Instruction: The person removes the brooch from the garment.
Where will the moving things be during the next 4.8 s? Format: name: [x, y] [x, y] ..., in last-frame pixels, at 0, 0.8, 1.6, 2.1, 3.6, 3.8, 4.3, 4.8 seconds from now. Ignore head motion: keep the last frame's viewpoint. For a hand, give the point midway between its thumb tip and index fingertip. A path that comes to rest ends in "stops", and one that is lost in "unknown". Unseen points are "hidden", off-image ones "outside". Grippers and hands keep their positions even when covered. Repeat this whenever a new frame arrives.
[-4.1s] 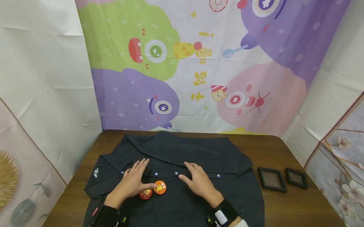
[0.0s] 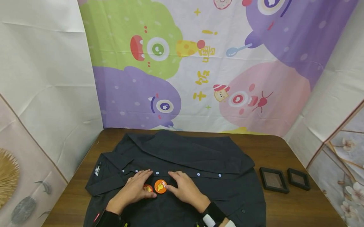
left hand: [155, 179] [158, 183] [157, 185] [157, 185] [156, 187] stops
right hand: [166, 176] [164, 180] [162, 183] [161, 183] [159, 185] stops

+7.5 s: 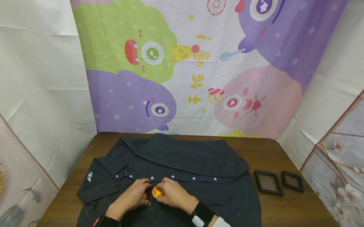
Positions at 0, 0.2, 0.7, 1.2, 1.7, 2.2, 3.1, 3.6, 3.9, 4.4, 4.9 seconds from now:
round orange brooch: [158, 192] [159, 192] [160, 191] [161, 191] [160, 191] [162, 189] [163, 185] stops
right hand: [156, 190] [156, 189] [158, 188] [158, 189] [158, 188] [159, 187] [162, 184] [161, 183] stops

